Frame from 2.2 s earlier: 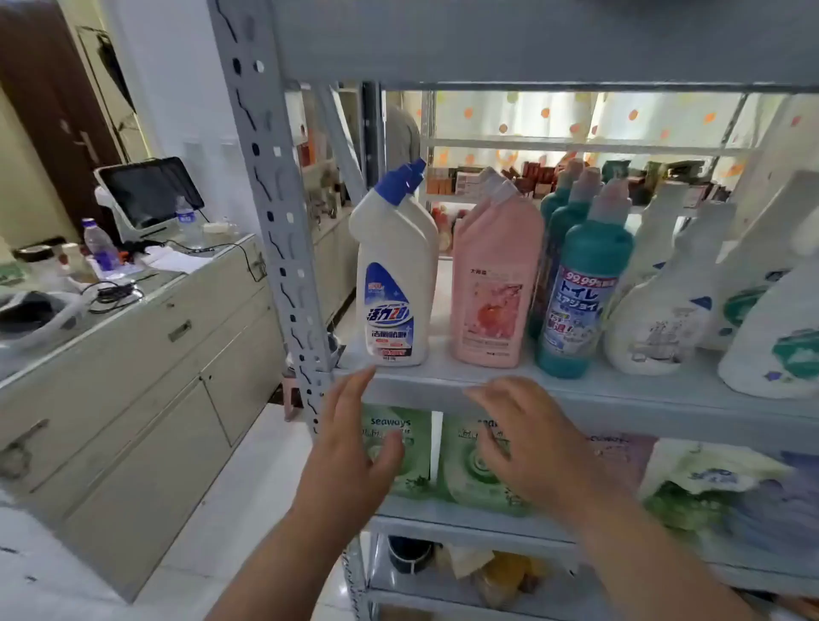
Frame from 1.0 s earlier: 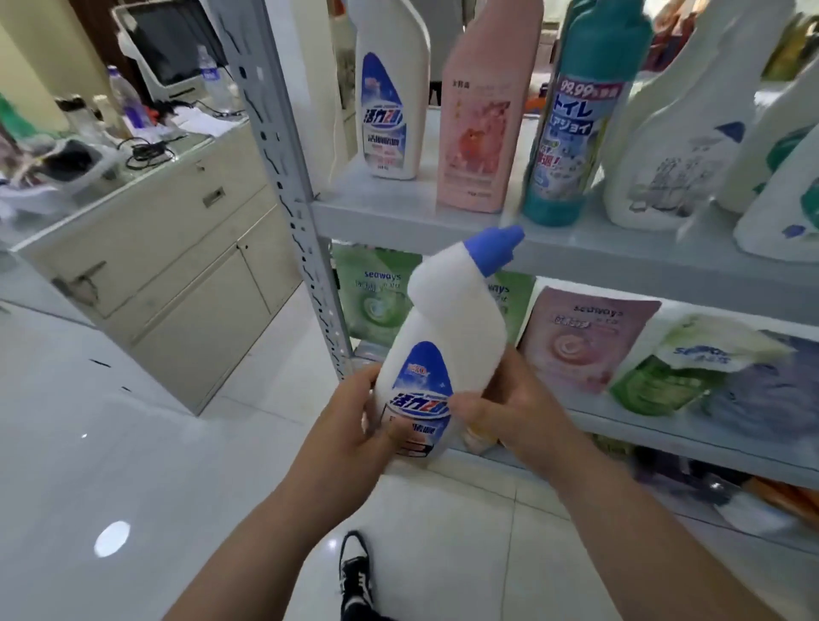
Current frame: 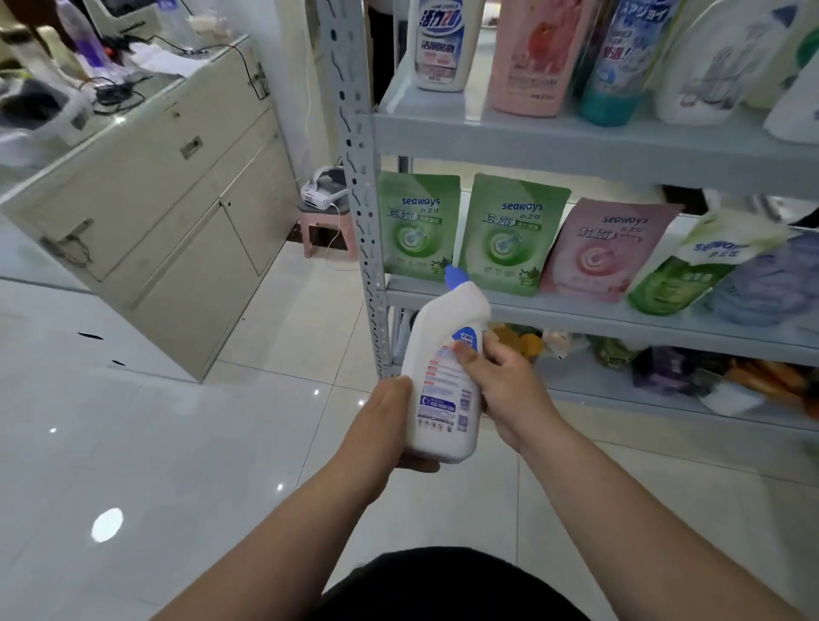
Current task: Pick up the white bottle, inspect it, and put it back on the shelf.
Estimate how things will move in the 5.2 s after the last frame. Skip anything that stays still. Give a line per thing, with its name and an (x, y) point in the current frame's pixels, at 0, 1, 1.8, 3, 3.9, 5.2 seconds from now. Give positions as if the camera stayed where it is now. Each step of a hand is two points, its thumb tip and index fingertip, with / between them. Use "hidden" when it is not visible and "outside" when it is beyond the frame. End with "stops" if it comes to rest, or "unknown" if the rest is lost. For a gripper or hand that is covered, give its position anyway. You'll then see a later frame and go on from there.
white bottle with blue cap: (447, 371) (415, 376) (565, 347) (537, 5) outside (440, 19)
white bottle with blue cap: (445, 36) (445, 36) (445, 36) outside (405, 211) (414, 222)
left hand: (408, 384)/(428, 388) (425, 419)/(410, 369) (568, 376)/(531, 335) (472, 37)/(437, 17) (413, 258)/(392, 224) (419, 260)/(403, 236)
right hand: (449, 341)/(447, 341) (419, 373)/(454, 337) (596, 261)/(585, 257) (540, 47)/(563, 0) (436, 2)/outside (449, 136)/(455, 91)

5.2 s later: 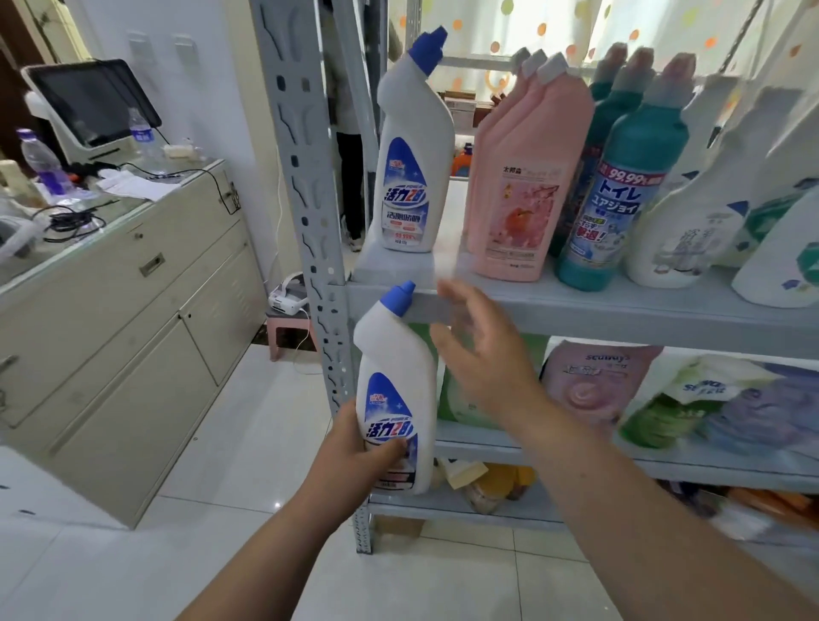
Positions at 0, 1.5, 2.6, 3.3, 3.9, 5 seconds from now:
white bottle with blue cap: (395, 394) outside outside outside (411, 357) (417, 174)
left hand: (403, 440)/(383, 410) outside outside outside (380, 387)/(394, 358) (401, 362)/(401, 296)
right hand: (434, 322)/(435, 274) (593, 561)/(526, 549) outside/(397, 602) (408, 543)/(430, 583) (429, 391)/(439, 347) (429, 210)/(436, 186)

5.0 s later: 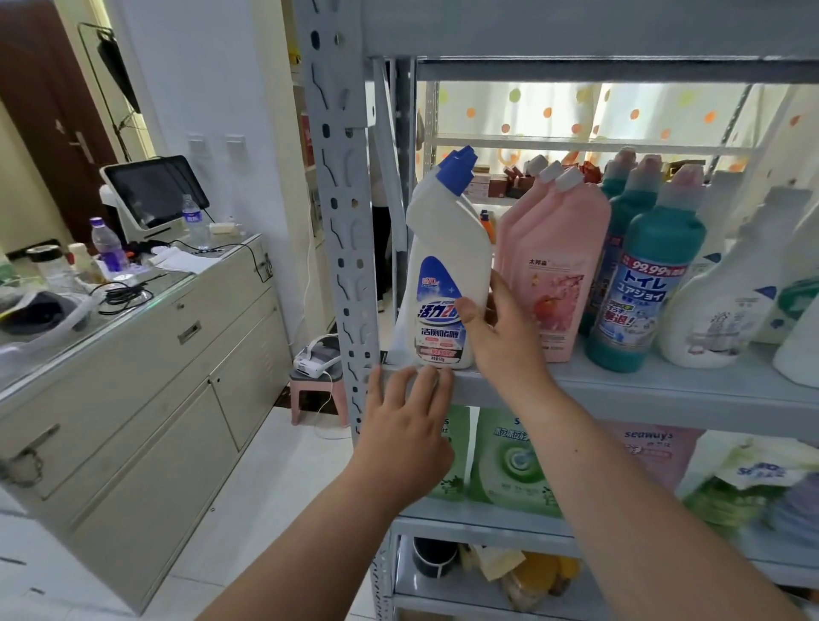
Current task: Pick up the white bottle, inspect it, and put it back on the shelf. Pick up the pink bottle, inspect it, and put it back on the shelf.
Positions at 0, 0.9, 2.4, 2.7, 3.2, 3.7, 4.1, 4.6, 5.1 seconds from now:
white bottle with blue cap: (449, 266) (449, 265) (434, 276) stops
pink bottle with white cap: (561, 266) (561, 266) (537, 269) (539, 270) (559, 399) outside outside outside outside
left hand: (435, 445)/(434, 377) (453, 430)/(444, 358) (564, 339)/(499, 279) (557, 341)/(533, 306) (582, 488)/(542, 426) outside outside outside outside
right hand: (460, 298)/(466, 274) (459, 322)/(465, 301) (594, 438)/(591, 384) (596, 434)/(587, 381) (593, 457)/(580, 413) outside/(561, 584) outside outside outside

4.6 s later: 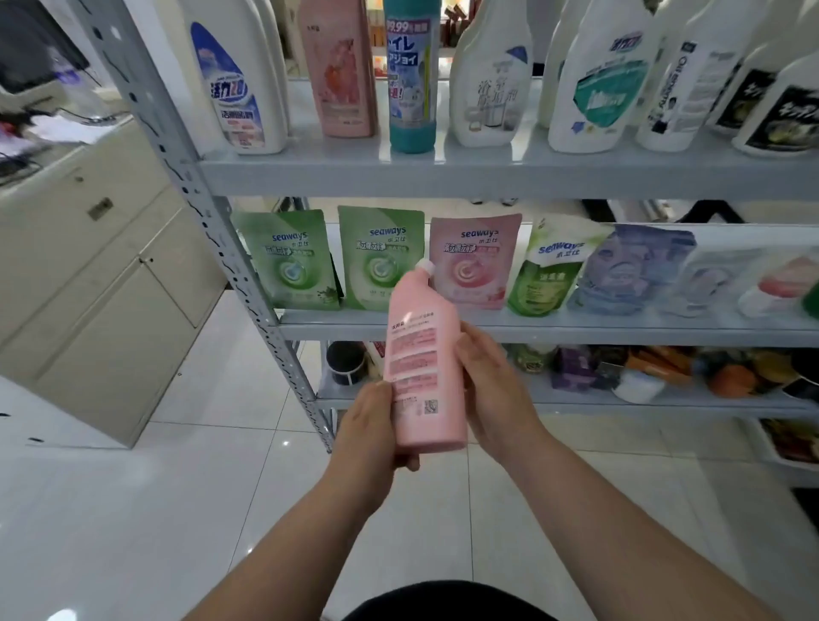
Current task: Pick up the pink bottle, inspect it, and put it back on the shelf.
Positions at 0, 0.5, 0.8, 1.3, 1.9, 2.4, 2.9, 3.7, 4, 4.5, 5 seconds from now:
pink bottle with white cap: (425, 361) (513, 405) (495, 398) (429, 371) (326, 343) (310, 255) (393, 114) (480, 30) (488, 34) (494, 52) (486, 84)
left hand: (388, 391)/(409, 391) (503, 429)/(492, 423) (492, 425)/(478, 403) (443, 413)/(429, 392) (333, 397)/(340, 368) (313, 307)/(310, 257) (372, 169)/(373, 136) (369, 99)/(307, 49) (366, 102)/(307, 52) (364, 109)/(317, 73) (351, 135)/(297, 86)
right hand: (448, 338)/(442, 321) (505, 374)/(510, 354) (485, 382)/(480, 349) (442, 344)/(430, 339) (357, 222)/(365, 250) (300, 239)/(316, 217) (374, 124)/(406, 110) (474, 57)/(514, 28) (489, 60)/(520, 29) (472, 125)/(518, 75) (429, 192)/(456, 160)

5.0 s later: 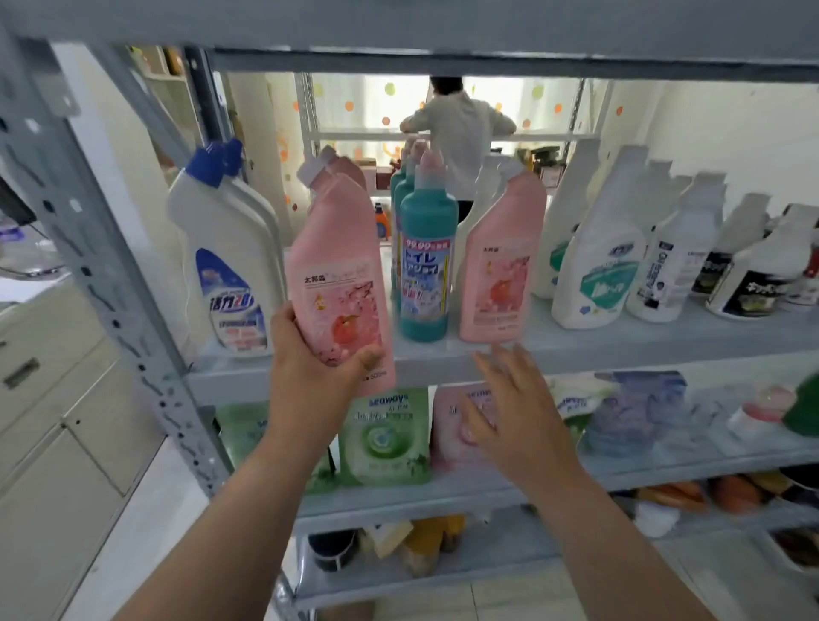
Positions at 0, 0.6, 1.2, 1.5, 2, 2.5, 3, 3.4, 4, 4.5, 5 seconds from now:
pink bottle with white cap: (340, 282) (464, 524) outside outside outside outside (394, 588) (385, 577) (375, 609) (343, 520) (377, 416)
left hand: (377, 350)/(316, 306) (443, 607)/(427, 539) outside outside outside outside outside/(402, 600) outside/(385, 615) outside outside/(311, 557) (311, 486)/(332, 453)
right hand: (460, 395)/(477, 351) (469, 574)/(464, 508) outside/(606, 614) outside outside outside/(440, 555) outside/(378, 541) (375, 585)/(383, 544) (389, 449)/(400, 470) (299, 541)/(314, 490) (357, 407)/(380, 372)

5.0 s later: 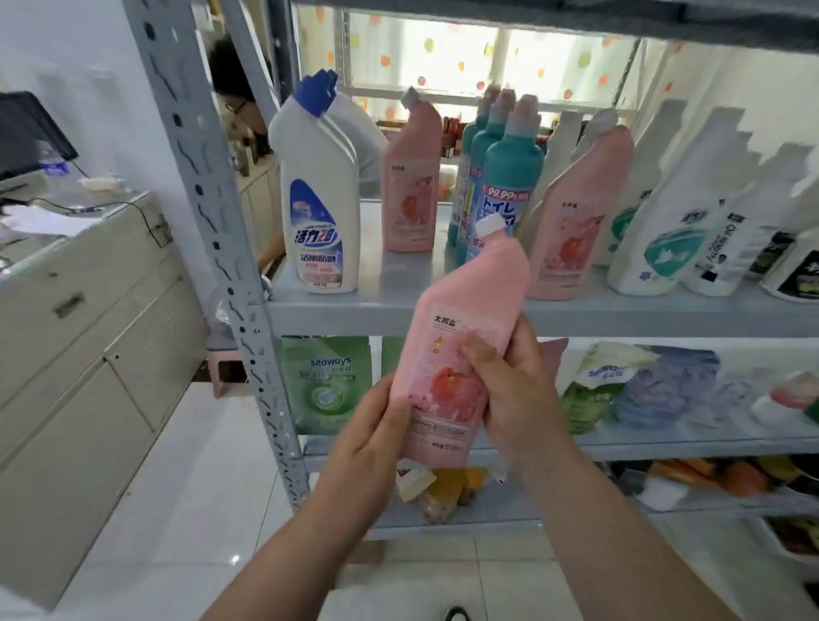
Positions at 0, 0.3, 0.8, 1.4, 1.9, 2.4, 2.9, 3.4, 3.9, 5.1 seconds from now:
pink bottle with white cap: (459, 346) (518, 259) (507, 242) (484, 237) (414, 201) (408, 190) (406, 177) (402, 184) stops
pink bottle with white cap: (412, 177) (412, 177) (412, 182) (380, 249) (365, 318) (362, 317) (359, 320) (396, 370) (430, 511) outside
left hand: (408, 396)/(422, 372) (443, 232)/(415, 192) (429, 208)/(391, 195) (394, 299)/(360, 259) (380, 354)/(350, 325) (375, 351)/(346, 327) (376, 353)/(346, 325) (396, 412)/(364, 375) (408, 536)/(439, 556) outside
right hand: (457, 329)/(468, 305) (520, 248)/(540, 217) (510, 235)/(528, 207) (476, 230)/(505, 203) (407, 195)/(425, 170) (417, 195)/(394, 135) (399, 171)/(396, 116) (388, 358)/(392, 346) (471, 461)/(422, 465) (691, 599)/(629, 615)

